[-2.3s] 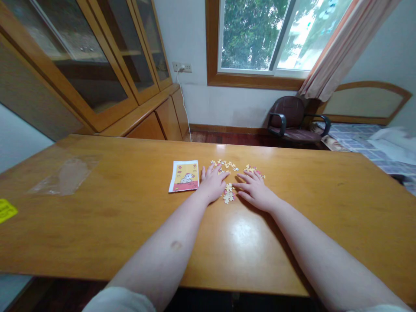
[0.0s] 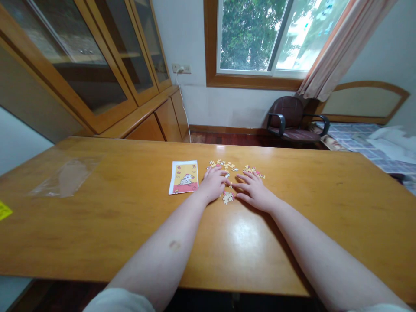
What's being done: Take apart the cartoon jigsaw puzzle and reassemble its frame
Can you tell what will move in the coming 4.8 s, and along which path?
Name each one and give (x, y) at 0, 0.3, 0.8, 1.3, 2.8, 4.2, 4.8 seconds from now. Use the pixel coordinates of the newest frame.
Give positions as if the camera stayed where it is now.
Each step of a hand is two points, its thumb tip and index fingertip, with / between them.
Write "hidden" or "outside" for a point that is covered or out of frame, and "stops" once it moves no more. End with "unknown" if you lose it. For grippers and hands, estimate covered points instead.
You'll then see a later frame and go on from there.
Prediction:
left hand: (223, 183)/(230, 185) (222, 182)/(229, 183) (223, 183)/(230, 185) (225, 187)/(233, 186) (220, 179)/(226, 175) (224, 187)/(234, 186) (221, 182)/(230, 180)
right hand: (237, 196)/(232, 186) (238, 192)/(235, 187) (239, 189)/(237, 186) (239, 190)/(236, 186) (241, 185)/(241, 173) (235, 191)/(233, 190) (241, 184)/(241, 185)

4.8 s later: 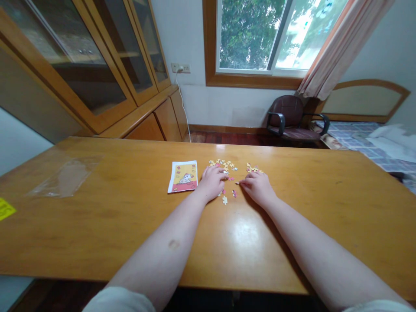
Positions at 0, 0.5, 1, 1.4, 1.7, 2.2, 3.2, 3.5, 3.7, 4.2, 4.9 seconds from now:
pale yellow puzzle piece: (225, 200) (225, 200) (225, 200) (227, 199) (235, 195) (238, 187) hidden hidden hidden hidden hidden
left hand: (221, 182)/(229, 179) (223, 186)/(233, 182) (223, 184)/(233, 183) (220, 181)/(228, 179) (215, 174)/(223, 171) (215, 178)/(222, 181) (213, 172)/(221, 173) (204, 171)/(211, 177) (202, 164)/(210, 163) (204, 173)/(208, 173) (213, 180)/(218, 179)
right hand: (241, 183)/(240, 185) (237, 193)/(235, 196) (236, 189)/(233, 183) (232, 207)/(227, 200) (234, 196)/(233, 192) (237, 188)/(236, 184) (225, 207)/(224, 196) (229, 195)/(230, 196) (234, 187)/(233, 188) (240, 178)/(239, 180) (234, 179)/(237, 182)

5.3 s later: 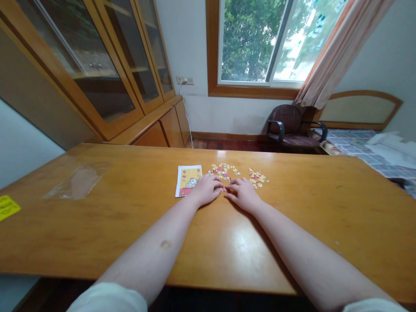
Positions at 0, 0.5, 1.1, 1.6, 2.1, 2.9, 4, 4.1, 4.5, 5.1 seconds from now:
left hand: (223, 189)/(224, 188) (221, 187)/(224, 188) (221, 183)/(227, 177) (220, 187)/(223, 187) (223, 191)/(223, 191) (223, 191)/(223, 191) (224, 197)/(225, 196) (223, 194)/(224, 193) (223, 192)/(225, 190) (216, 180)/(219, 181)
right hand: (226, 194)/(225, 189) (225, 192)/(225, 191) (231, 185)/(231, 187) (233, 186)/(231, 186) (232, 185)/(235, 187) (228, 189)/(229, 182) (226, 199)/(228, 203) (227, 198)/(231, 204) (238, 182)/(241, 191) (227, 194)/(227, 194)

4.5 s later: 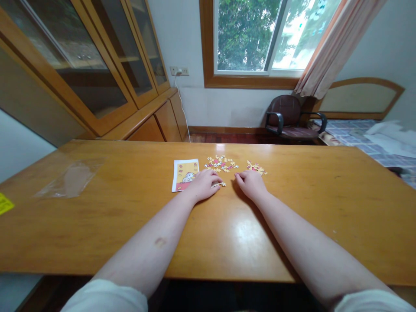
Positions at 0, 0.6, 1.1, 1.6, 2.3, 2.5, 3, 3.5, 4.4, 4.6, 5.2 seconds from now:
white patterned puzzle piece: hidden hidden hidden (213, 185) (221, 191) (220, 188) hidden hidden hidden hidden hidden
left hand: (220, 186)/(223, 184) (213, 174)/(216, 174) (213, 183)/(221, 184) (210, 182)/(211, 186) (220, 192)/(219, 190) (223, 189)/(218, 192) (209, 177)/(212, 178) (216, 180)/(217, 177) (212, 182)/(217, 184) stops
right hand: (236, 175)/(239, 184) (225, 188)/(224, 188) (228, 182)/(226, 181) (226, 185)/(228, 188) (234, 178)/(234, 181) (232, 179)/(230, 181) (237, 179)/(234, 181) (227, 186)/(224, 181) (224, 189)/(225, 188) (227, 183)/(228, 186) (225, 188)/(222, 180)

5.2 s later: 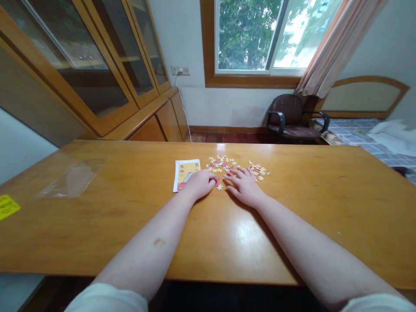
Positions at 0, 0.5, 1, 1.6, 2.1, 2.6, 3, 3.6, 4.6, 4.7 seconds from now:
left hand: (212, 180)/(217, 184) (211, 178)/(216, 181) (212, 181)/(218, 181) (212, 178)/(217, 176) (222, 184)/(225, 176) (225, 186)/(227, 175) (221, 181)/(218, 169) (218, 177)/(213, 166) (212, 176)/(216, 176) (212, 177)/(216, 178)
right hand: (227, 189)/(224, 180) (225, 192)/(227, 190) (229, 186)/(230, 188) (224, 190)/(223, 179) (228, 182)/(229, 169) (229, 179)/(229, 170) (227, 181)/(227, 171) (226, 181)/(227, 169) (255, 172)/(250, 170) (254, 174)/(250, 173)

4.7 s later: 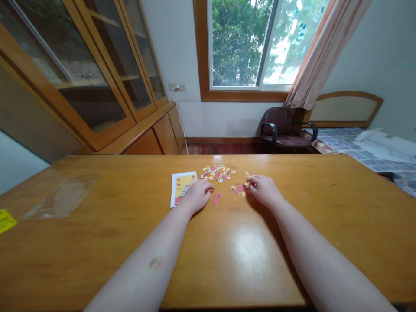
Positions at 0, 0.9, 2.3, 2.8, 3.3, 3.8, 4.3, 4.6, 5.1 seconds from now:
pink puzzle piece: hidden hidden (229, 201) (227, 205) (222, 208) (216, 206) stops
pink puzzle piece: (215, 202) (215, 201) (225, 207) (220, 204) (219, 206) hidden hidden hidden hidden
left hand: (209, 190)/(214, 191) (211, 197)/(217, 194) (223, 212)/(222, 213) (219, 207)/(220, 206) (220, 208)/(218, 207) (215, 201)/(214, 200) (212, 199)/(217, 199) (215, 200)/(222, 197) (216, 202)/(215, 201)
right hand: (251, 185)/(247, 184) (244, 188)/(245, 188) (232, 201)/(229, 203) (232, 205)/(230, 206) (223, 209)/(223, 209) (249, 186)/(247, 187) (251, 186)/(249, 184) (246, 191)/(242, 190) (240, 194)/(237, 193)

